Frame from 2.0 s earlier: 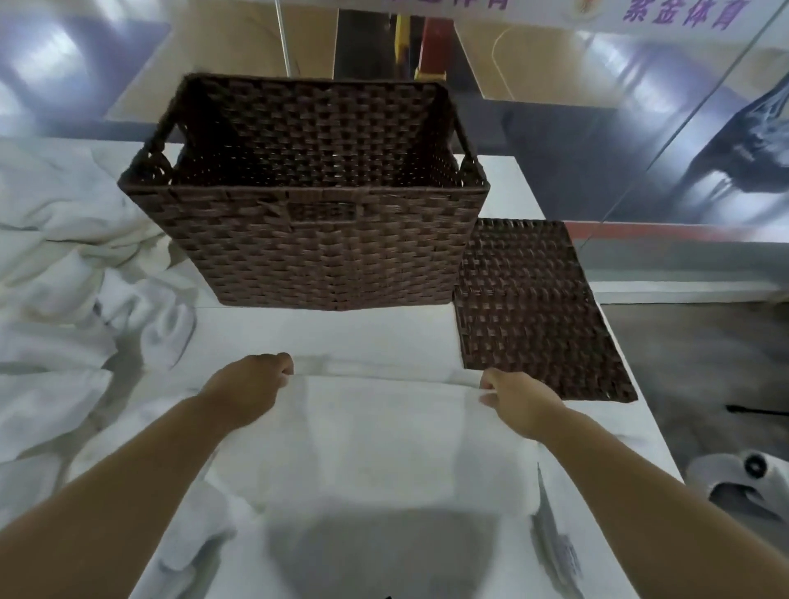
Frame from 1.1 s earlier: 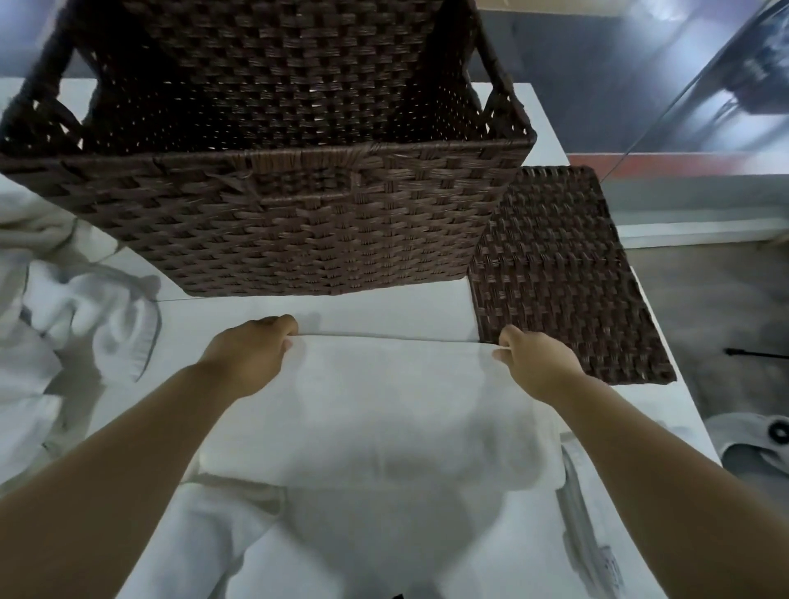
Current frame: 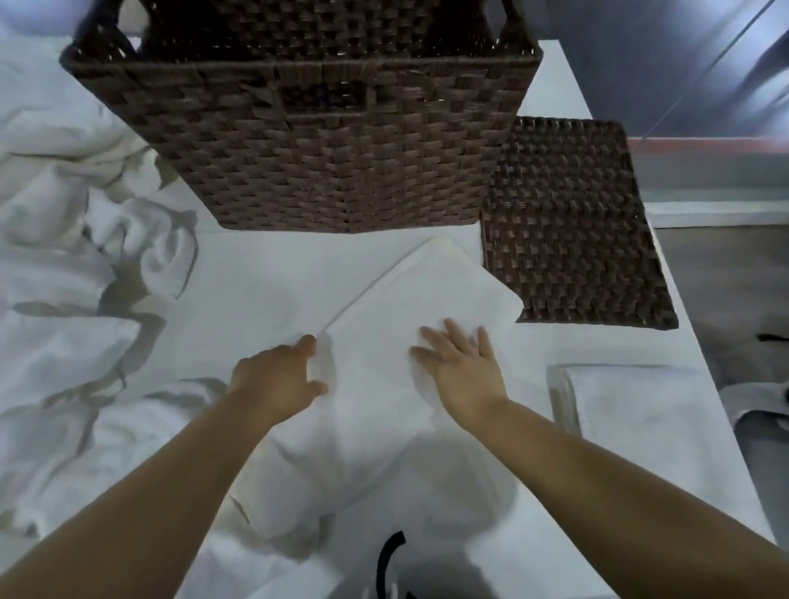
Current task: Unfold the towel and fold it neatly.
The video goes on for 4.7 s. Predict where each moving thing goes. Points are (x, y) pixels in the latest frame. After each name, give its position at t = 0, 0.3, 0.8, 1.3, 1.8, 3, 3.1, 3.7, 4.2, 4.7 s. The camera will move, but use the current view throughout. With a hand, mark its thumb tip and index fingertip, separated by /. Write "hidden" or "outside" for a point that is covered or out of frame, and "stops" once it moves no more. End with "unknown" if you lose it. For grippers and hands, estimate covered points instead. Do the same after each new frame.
cream towel: (374, 377) (377, 385) (378, 383) (383, 345) (413, 313) (453, 459) (467, 462) (497, 449) stops
white towel with label: (136, 457) (136, 457) (136, 457) (136, 457) (136, 457) (136, 457) (136, 457) (136, 457) (136, 457) (124, 550)
left hand: (327, 374)/(310, 343) (337, 355)/(319, 362) (361, 331)/(349, 331) (348, 285)/(363, 235) (347, 255)/(355, 205) (400, 467)/(408, 424) (415, 469)/(422, 426) (401, 477)/(398, 455) (147, 530)/(155, 503) (101, 497)/(94, 501)
right hand: (441, 369)/(412, 339) (441, 383)/(464, 343) (439, 391)/(446, 403) (485, 324)/(513, 301) (523, 284)/(521, 243) (501, 500)/(491, 451) (520, 499)/(505, 449) (500, 473)/(497, 431) (285, 488)/(292, 443) (248, 457)/(260, 445)

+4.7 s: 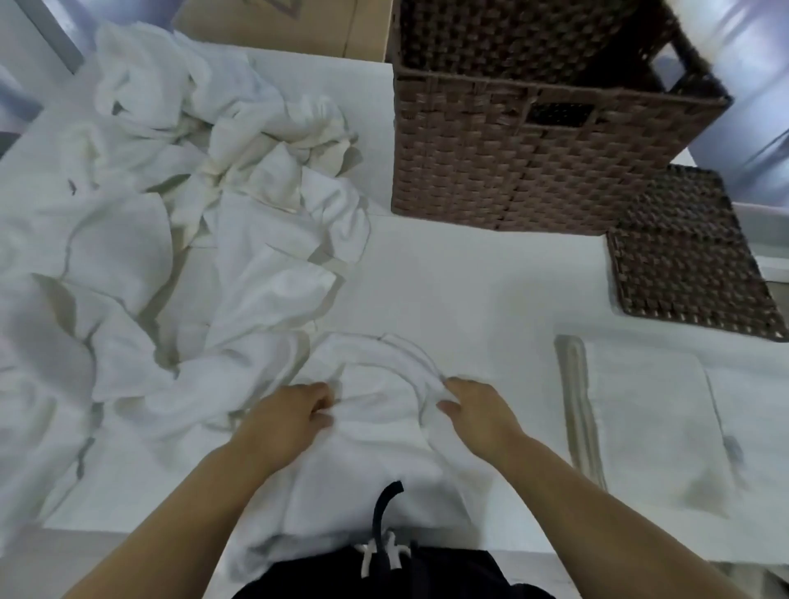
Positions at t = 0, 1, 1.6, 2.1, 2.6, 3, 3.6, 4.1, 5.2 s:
white towel with label: (370, 445) (415, 299) (384, 294) (459, 289) (458, 345) (442, 353) (426, 363) (454, 343) (460, 403)
left hand: (332, 406)/(327, 408) (410, 186)/(405, 190) (376, 129)/(367, 133) (459, 91)/(469, 44) (376, 347)/(360, 316) (352, 372)/(324, 333) (319, 348)/(297, 346) (305, 221)/(273, 240) (184, 125)/(171, 203)
right hand: (439, 395)/(439, 390) (446, 346)/(467, 299) (443, 261)/(438, 275) (629, 200)/(631, 221) (547, 372)/(564, 350) (518, 376)/(536, 381) (528, 359)/(541, 374) (650, 284)/(648, 299) (731, 269)/(720, 291)

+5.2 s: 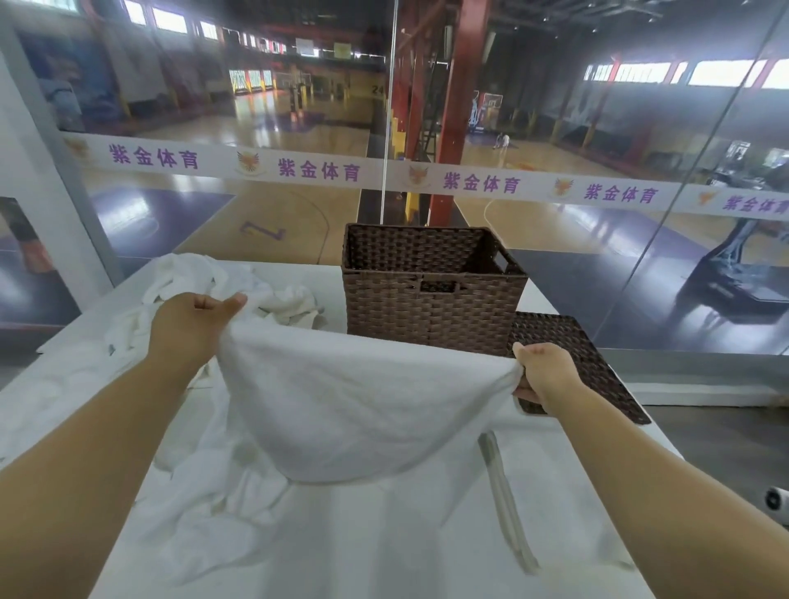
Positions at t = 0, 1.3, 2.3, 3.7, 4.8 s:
white towel with label: (364, 401) (412, 579) (380, 477) (387, 450) (380, 447)
left hand: (244, 293)/(227, 326) (217, 417)/(215, 424) (316, 389)/(312, 386) (337, 560)/(340, 537) (298, 557)/(297, 537)
right hand: (511, 346)/(510, 358) (562, 418)/(568, 430) (462, 404)/(468, 398) (435, 529)/(438, 503) (451, 560)/(437, 547)

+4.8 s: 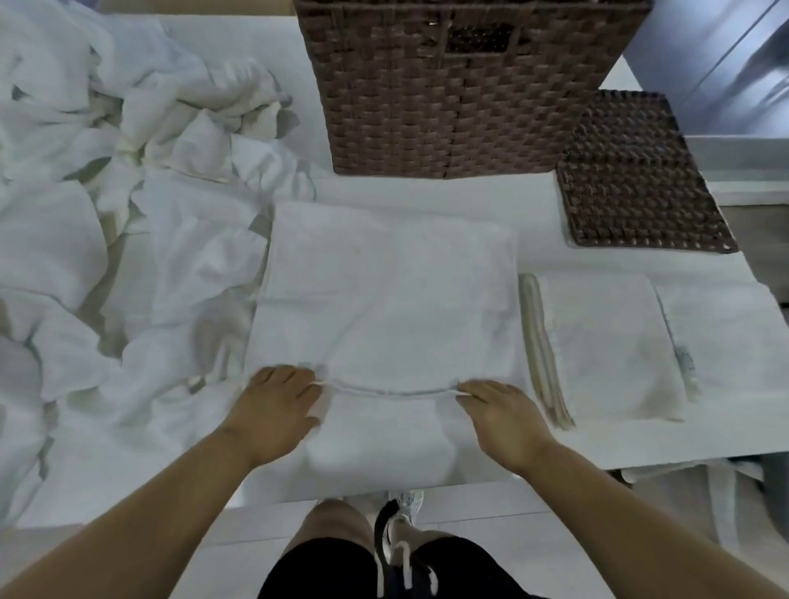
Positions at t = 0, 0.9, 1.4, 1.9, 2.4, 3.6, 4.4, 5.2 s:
white towel with label: (388, 303) (388, 298) (402, 266) (438, 231) (433, 214) (394, 328) (399, 321) (419, 316)
left hand: (303, 425)/(300, 403) (305, 400)/(303, 394) (287, 269)/(284, 269) (206, 191)/(194, 155) (180, 49)/(185, 29) (296, 281)/(296, 282) (332, 283)/(347, 252) (388, 289)/(373, 299)
right hand: (474, 418)/(459, 406) (473, 376)/(472, 372) (505, 270)/(538, 278) (700, 157)/(732, 162) (661, 68)/outside (493, 281)/(498, 283) (488, 310)/(482, 281) (465, 282)/(467, 251)

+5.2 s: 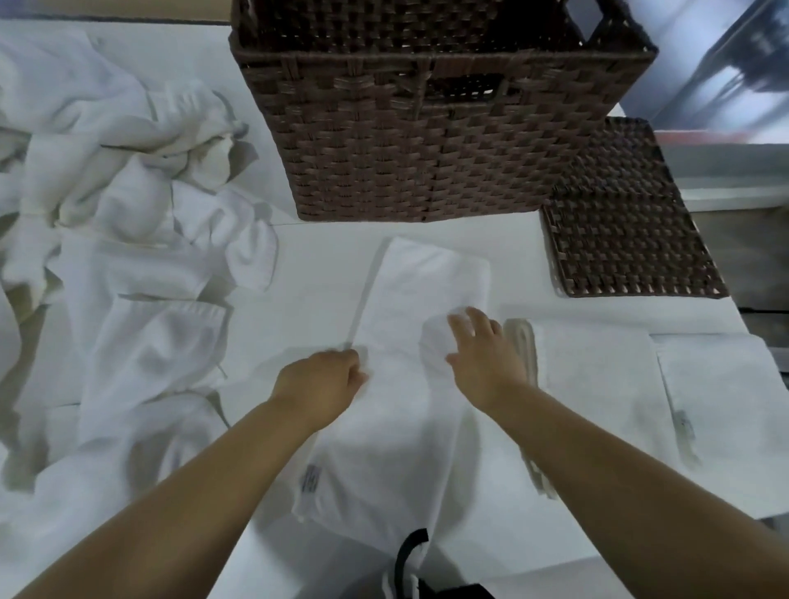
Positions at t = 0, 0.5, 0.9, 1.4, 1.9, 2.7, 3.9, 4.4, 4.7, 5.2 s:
white towel with label: (401, 389) (407, 395) (408, 404) (435, 403) (422, 478) (426, 429) (731, 404) (726, 393) stops
left hand: (365, 365)/(348, 374) (369, 379)/(351, 384) (364, 384)/(344, 360) (374, 393)/(374, 384) (369, 391)/(348, 357) (386, 434)/(370, 415) (711, 410)/(701, 373) (584, 388)/(561, 368) (394, 449)/(380, 432) (117, 523)/(60, 477)
right hand: (451, 351)/(451, 313) (453, 392)/(473, 382) (463, 388)/(485, 365) (497, 405)/(517, 393) (495, 411)/(519, 370) (474, 445)/(484, 415) outside/(788, 385) (712, 389)/(695, 350) (524, 429)/(514, 384) (270, 473)/(272, 430)

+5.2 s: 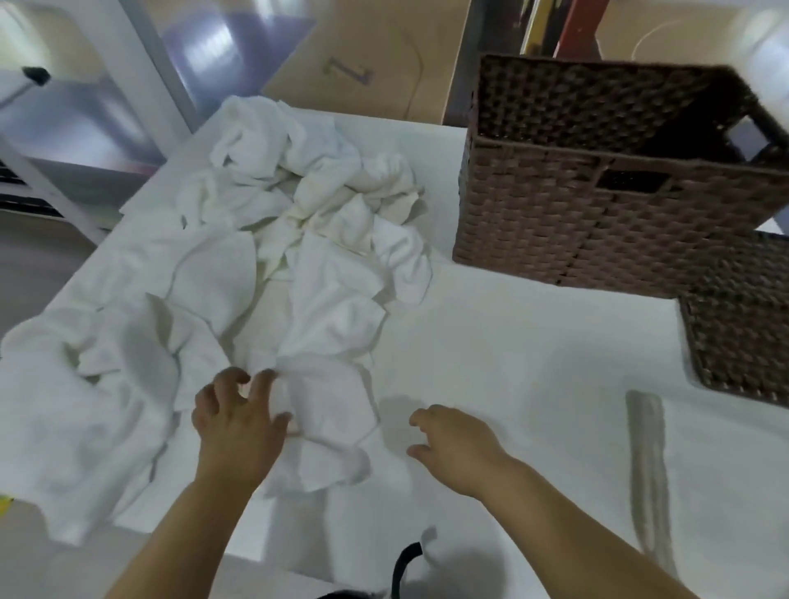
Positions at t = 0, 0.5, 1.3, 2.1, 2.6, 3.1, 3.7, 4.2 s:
white towel: (314, 420) (325, 447) (470, 448) (476, 317) (499, 347) (501, 353) (507, 356) (502, 366)
left hand: (286, 439)/(268, 388) (291, 448)/(300, 411) (386, 424)/(384, 424) (329, 226)/(349, 217) (436, 289)/(434, 261) (466, 372)/(432, 357) (425, 354)/(416, 362) (359, 266)/(351, 267)
right hand: (405, 440)/(407, 411) (341, 407)/(344, 409) (564, 457)/(562, 457) (623, 284)/(633, 284) (602, 342)/(646, 324) (557, 384)/(584, 387) (589, 366)/(613, 374) (632, 333)/(650, 313)

